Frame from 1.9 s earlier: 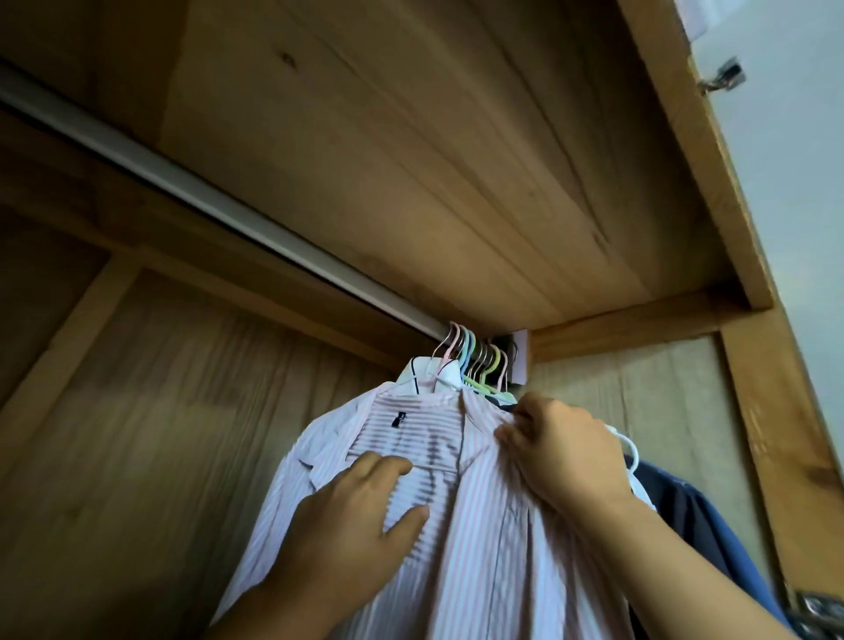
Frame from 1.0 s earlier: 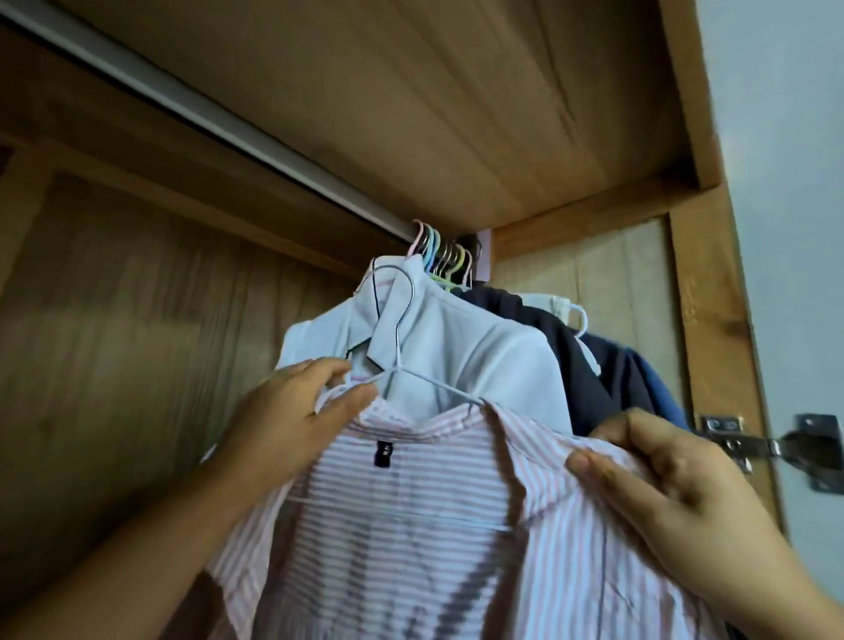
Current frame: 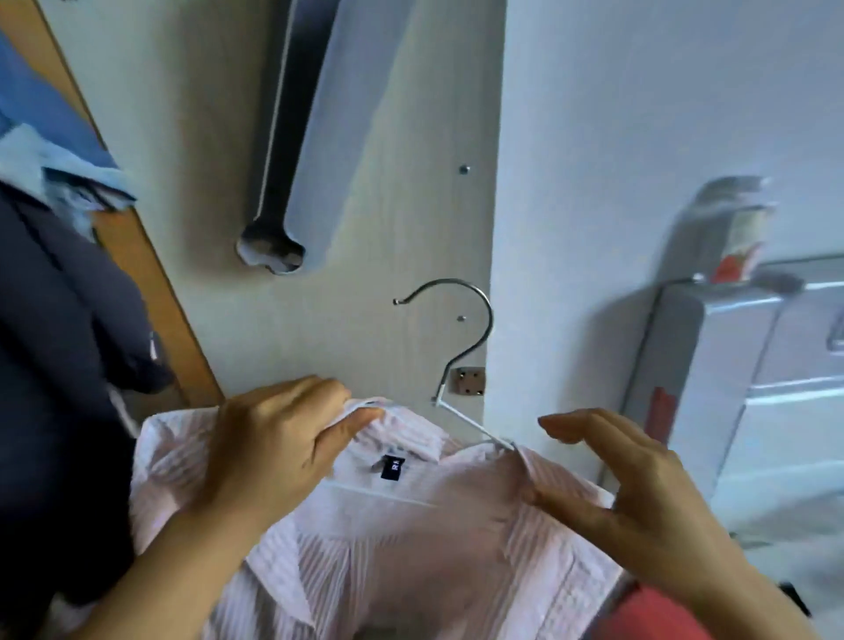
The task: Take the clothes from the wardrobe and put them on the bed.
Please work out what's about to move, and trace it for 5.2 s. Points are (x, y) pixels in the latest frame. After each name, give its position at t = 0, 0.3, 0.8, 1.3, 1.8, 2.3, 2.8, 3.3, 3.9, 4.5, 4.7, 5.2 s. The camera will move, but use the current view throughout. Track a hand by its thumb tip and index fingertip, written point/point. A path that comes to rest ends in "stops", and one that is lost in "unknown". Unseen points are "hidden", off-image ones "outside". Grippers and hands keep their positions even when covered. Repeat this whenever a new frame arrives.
pink striped shirt on hanger: (396, 541) (625, 519) outside outside outside outside stops
left hand: (370, 393)/(321, 422) (657, 367)/(604, 376) outside outside outside outside outside outside (560, 462)/(558, 448) (164, 504)/(158, 487) outside outside
right hand: (527, 494)/(529, 429) outside outside outside outside outside outside outside (621, 459)/(609, 455) (276, 465)/(260, 413) (40, 428)/(9, 353) unknown

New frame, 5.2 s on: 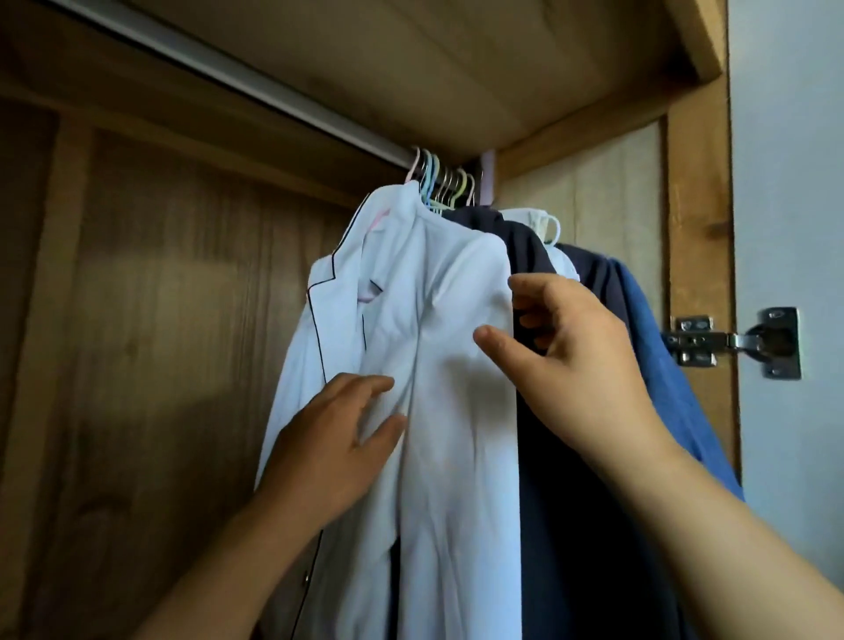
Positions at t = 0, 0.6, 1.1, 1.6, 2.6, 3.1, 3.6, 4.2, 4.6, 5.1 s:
white black-trimmed blazer on pink hanger: (402, 422) (418, 333) (404, 313) (402, 322) outside hidden hidden hidden hidden hidden
left hand: (405, 417)/(395, 381) (387, 333)/(386, 314) (372, 305)/(373, 294) (315, 214)/(316, 204) outside unknown
right hand: (473, 333)/(497, 277) (435, 262)/(447, 224) (466, 216)/(460, 213) (469, 206)/(473, 209) unknown

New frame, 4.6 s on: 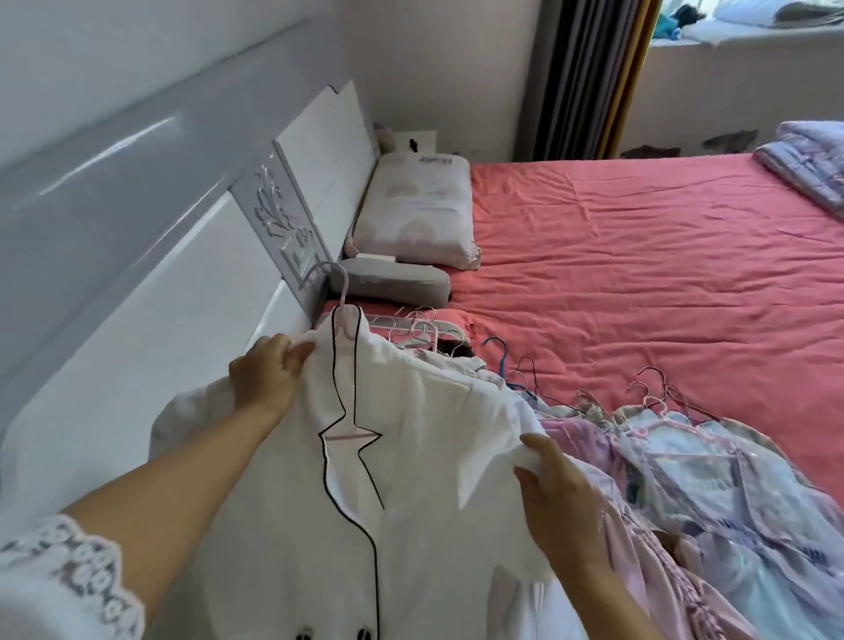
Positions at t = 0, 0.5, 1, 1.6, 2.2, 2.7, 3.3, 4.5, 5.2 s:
white black-trimmed blazer on pink hanger: (363, 501) (351, 549) stops
left hand: (313, 336)/(287, 362) (326, 440)/(310, 418) outside unknown
right hand: (522, 479)/(519, 438) (451, 510)/(457, 492) outside unknown

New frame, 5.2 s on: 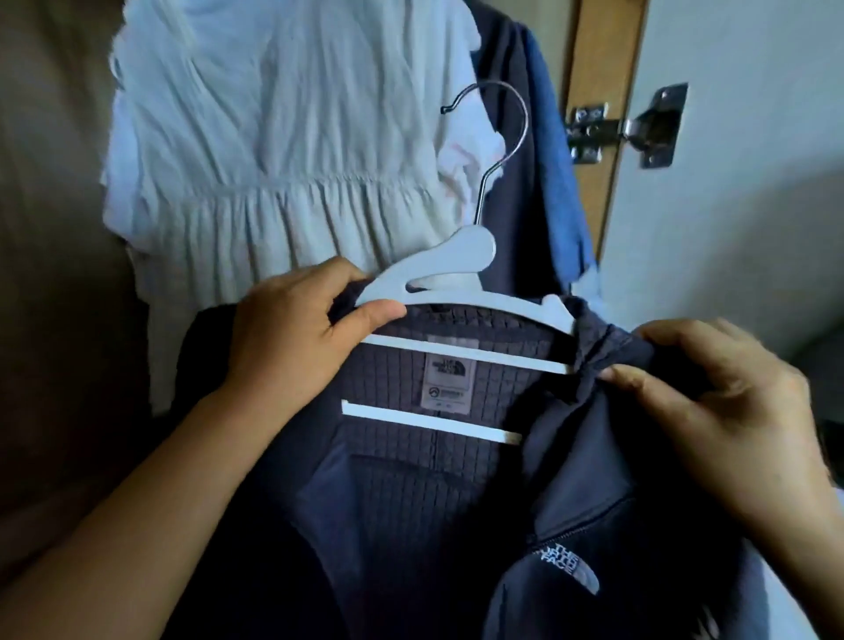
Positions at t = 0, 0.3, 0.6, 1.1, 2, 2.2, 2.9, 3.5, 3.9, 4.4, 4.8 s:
black North Face jacket on hanger: (435, 508) outside outside hidden hidden hidden hidden hidden hidden hidden hidden
left hand: (399, 298)/(359, 294) (656, 524)/(554, 489) outside unknown
right hand: (594, 372)/(614, 348) outside unknown

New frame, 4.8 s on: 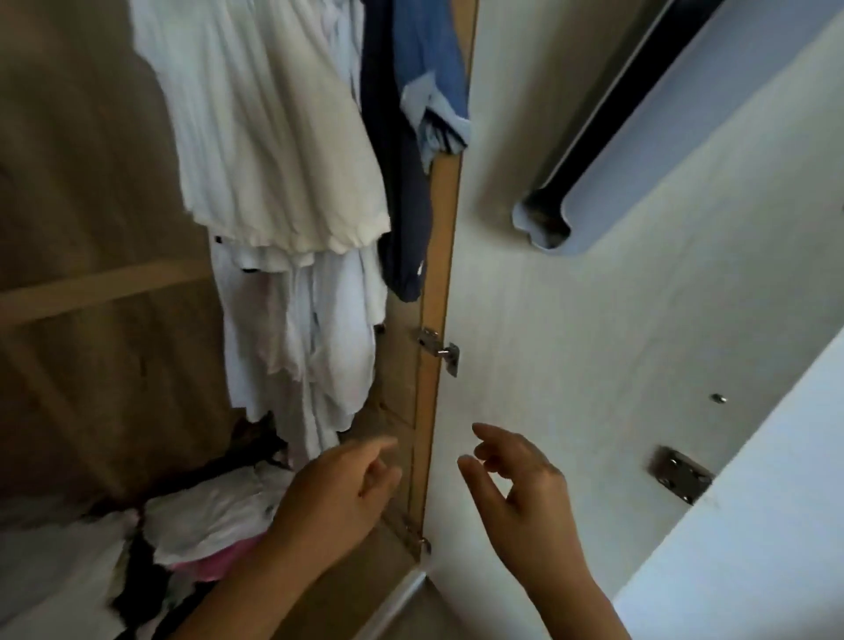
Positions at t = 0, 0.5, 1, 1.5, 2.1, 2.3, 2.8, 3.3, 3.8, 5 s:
cream sleeveless dress on wire hanger: (270, 125) (270, 125) (270, 125) (270, 125) outside outside outside (317, 169) (422, 431) hidden
left hand: (402, 459)/(405, 429) (281, 260)/(276, 233) (229, 5)/outside outside outside outside outside outside (423, 254)/(426, 266) unknown
right hand: (456, 454)/(460, 422) (354, 209)/(361, 168) outside outside outside outside outside (342, 111)/(381, 37) (533, 403)/(588, 368) unknown

